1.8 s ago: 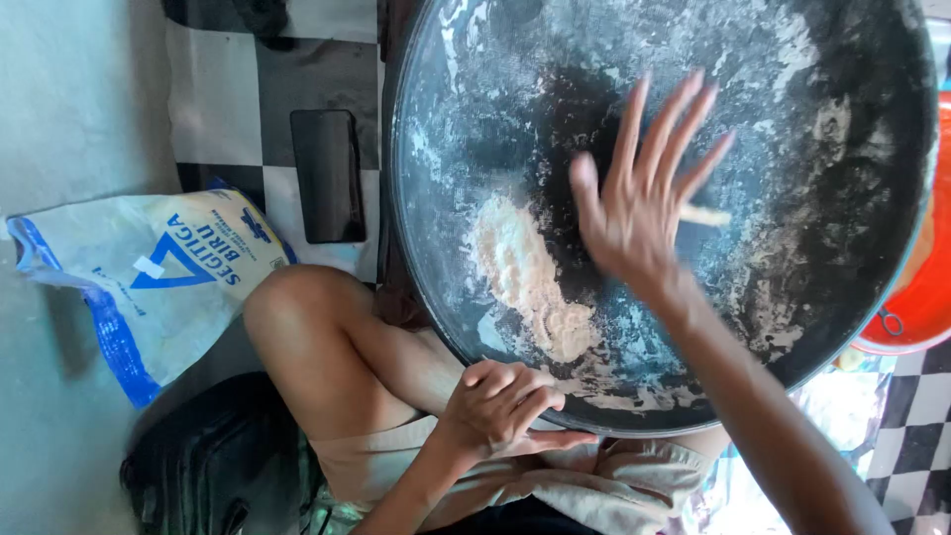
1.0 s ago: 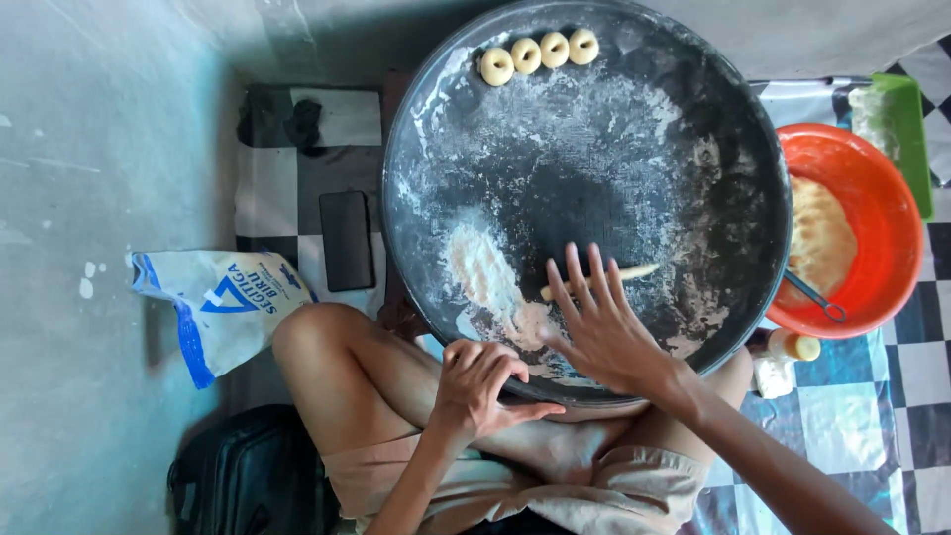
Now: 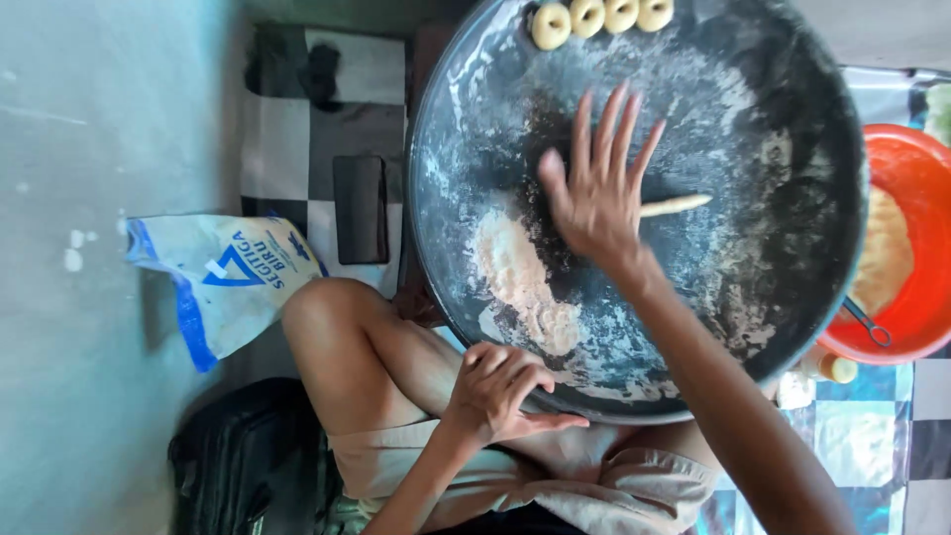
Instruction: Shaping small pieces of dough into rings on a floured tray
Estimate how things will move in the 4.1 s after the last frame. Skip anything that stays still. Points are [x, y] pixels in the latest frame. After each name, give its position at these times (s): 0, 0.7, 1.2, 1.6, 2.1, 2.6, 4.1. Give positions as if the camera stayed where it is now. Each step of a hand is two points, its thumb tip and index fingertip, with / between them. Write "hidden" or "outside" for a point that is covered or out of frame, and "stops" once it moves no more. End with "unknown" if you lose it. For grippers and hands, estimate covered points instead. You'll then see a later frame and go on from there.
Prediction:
small piece of pale dough: [648, 210] [636, 280] [615, 179] [620, 253] [628, 279] [632, 186] [632, 169]
right hand: [545, 153]/[592, 91] [618, 318]/[652, 250] [620, 115]/[665, 50] [598, 273]/[638, 210] [532, 336]/[554, 265] [547, 105]/[590, 55] [639, 123]/[677, 62]

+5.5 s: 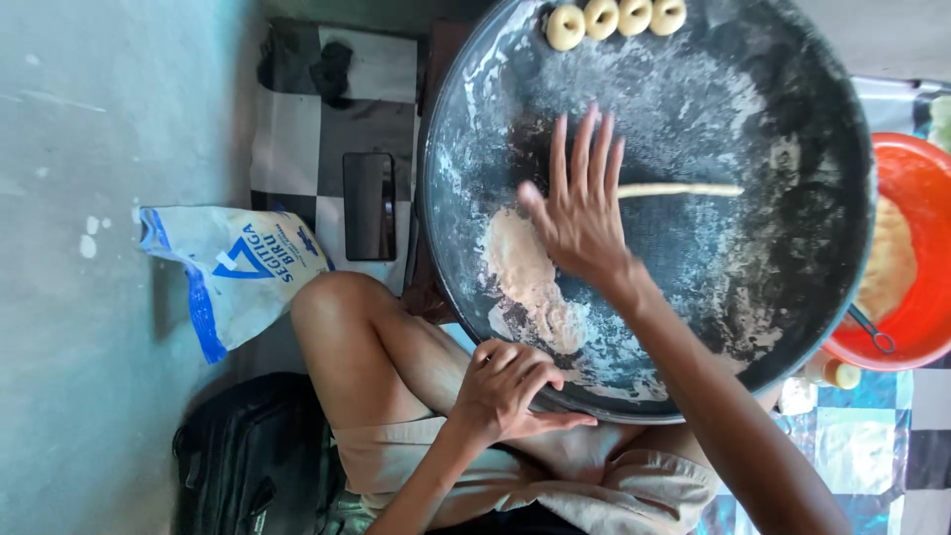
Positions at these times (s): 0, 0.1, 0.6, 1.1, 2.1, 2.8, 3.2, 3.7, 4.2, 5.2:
small piece of pale dough: [642, 190] [645, 214] [657, 234] [650, 227] [736, 347] [715, 397] [701, 406] [676, 411] [655, 390] [653, 431]
left hand: [596, 424]/[550, 382] [596, 425]/[550, 383] [584, 289]/[579, 275] [549, 255]/[544, 253] [759, 351]/[778, 288] [742, 439]/[735, 393] [704, 427]/[700, 383] [656, 427]/[665, 386] [643, 436]/[635, 374] [638, 435]/[641, 383]
right hand: [522, 192]/[564, 119] [523, 247]/[561, 173] [711, 237]/[715, 218] [720, 240]/[729, 230] [766, 318]/[765, 300] [677, 399]/[716, 356] [690, 415]/[705, 384] [686, 406]/[697, 384] [686, 415]/[683, 350] [701, 455]/[665, 390]

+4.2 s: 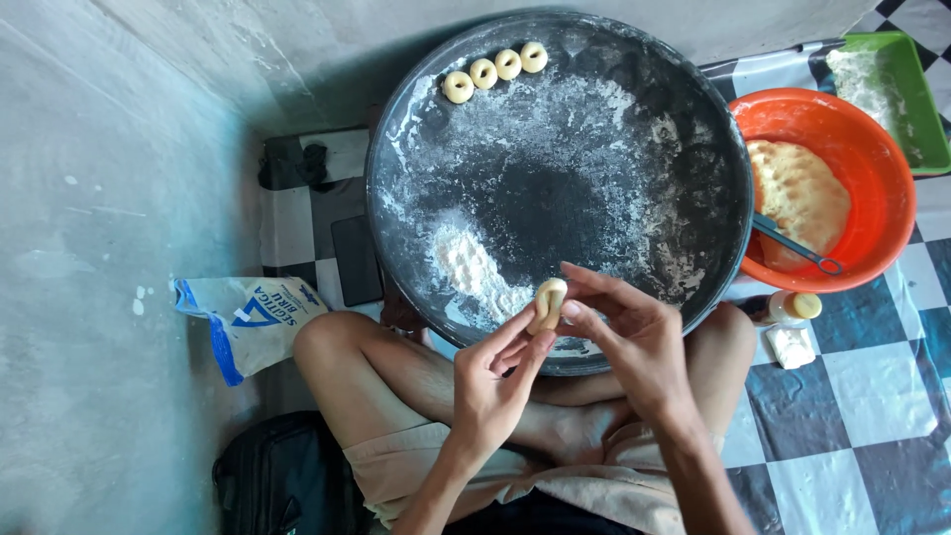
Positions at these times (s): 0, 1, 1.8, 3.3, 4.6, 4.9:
small piece of pale dough: [548, 305] [544, 330] [542, 335] [540, 348] [502, 353] [522, 347]
left hand: [549, 344]/[537, 300] [536, 337]/[531, 298] [531, 342]/[529, 317] [522, 355]/[528, 322] [498, 376]/[488, 363] [506, 377]/[500, 359]
right hand: [566, 312]/[562, 269] [573, 332]/[551, 299] [559, 342]/[545, 327] [546, 357]/[556, 337] [516, 387]/[514, 359] [536, 372]/[544, 355]

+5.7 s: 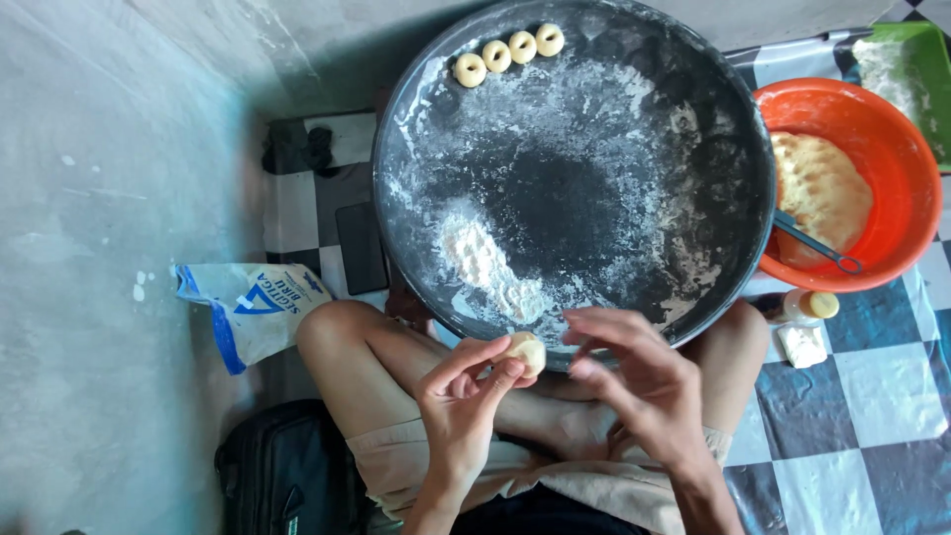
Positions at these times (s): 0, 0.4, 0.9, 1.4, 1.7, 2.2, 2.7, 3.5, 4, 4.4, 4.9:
small piece of pale dough: [523, 354] [534, 358] [538, 367] [541, 371] [535, 374] [551, 368] [546, 376] [563, 284] hidden hidden hidden
left hand: [518, 369]/[509, 342] [525, 369]/[517, 338] [527, 369]/[525, 339] [545, 401]/[523, 349] [527, 386]/[530, 360] [532, 379]/[533, 362] [509, 374]/[532, 352] [517, 361]/[529, 339] [521, 332]/[512, 337] [514, 331]/[498, 345] [548, 365]/[506, 341]
right hand: [576, 370]/[573, 328] [552, 378]/[554, 348] [545, 396]/[544, 340] [562, 387]/[549, 341] [560, 392]/[543, 355] [560, 387]/[565, 357] [548, 398]/[556, 367] [555, 295]/[554, 290] [542, 265]/[552, 214] [505, 167]/[524, 110] [508, 180]/[540, 117]

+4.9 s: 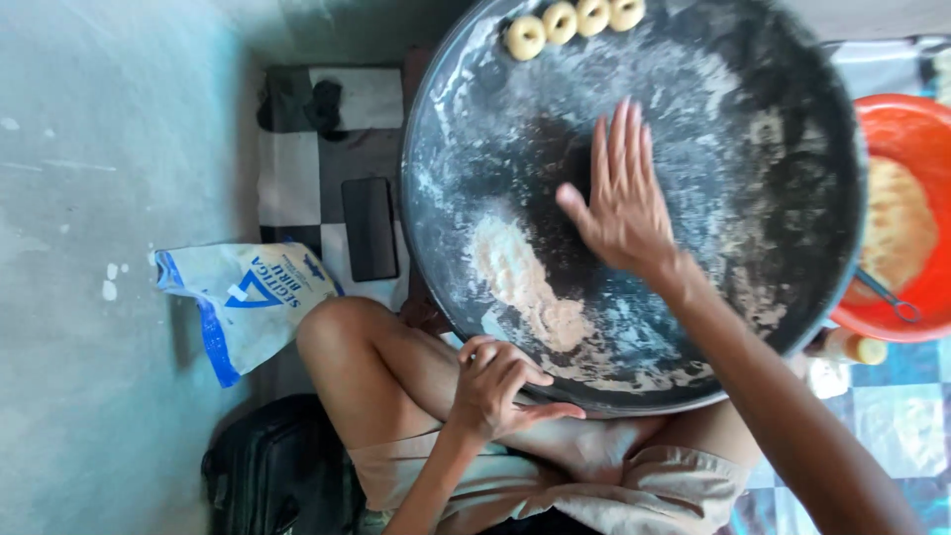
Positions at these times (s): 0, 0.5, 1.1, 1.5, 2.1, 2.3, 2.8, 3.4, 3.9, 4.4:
small piece of pale dough: hidden [636, 276] [614, 177] [659, 218] [633, 263] [657, 220] [656, 181] [641, 260] [607, 185] [597, 177]
right hand: [559, 192]/[603, 116] [595, 343]/[611, 270] [558, 115]/[577, 54] [546, 215]/[580, 142] [557, 301]/[569, 231] [550, 225]/[559, 160] [535, 157]/[562, 84] [631, 307]/[677, 242] [616, 167]/[651, 114] [609, 176]/[652, 107]

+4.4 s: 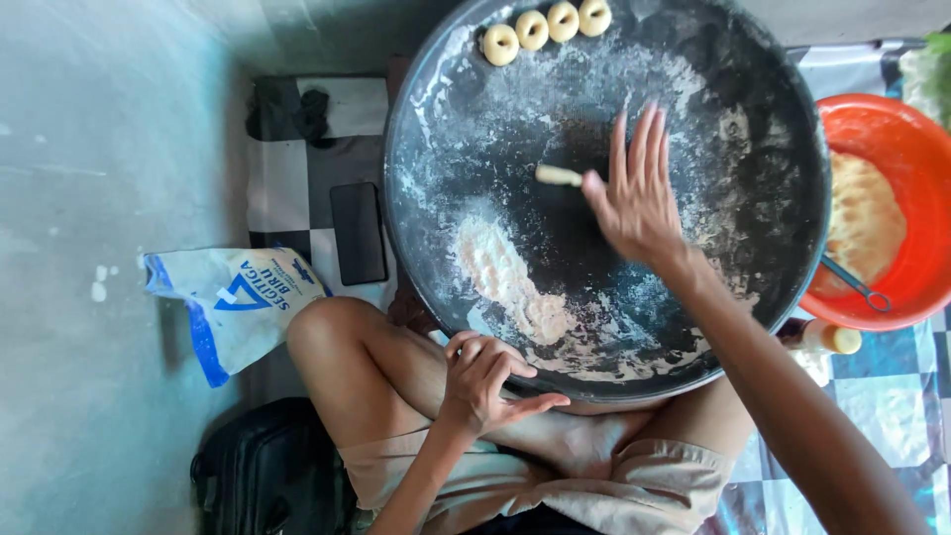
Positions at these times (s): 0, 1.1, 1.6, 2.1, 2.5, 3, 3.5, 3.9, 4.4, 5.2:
small piece of pale dough: [576, 178] [597, 163] [607, 217] [609, 234] [587, 193] [604, 195] [608, 240] [605, 217] [594, 156] [621, 224]
right hand: [588, 177]/[626, 111] [488, 137]/[534, 75] [514, 275]/[538, 204] [605, 270]/[627, 211] [589, 175]/[607, 118] [580, 211]/[625, 149] [583, 292]/[607, 226] [492, 269]/[535, 198] [479, 128]/[519, 65] [554, 289]/[557, 232]

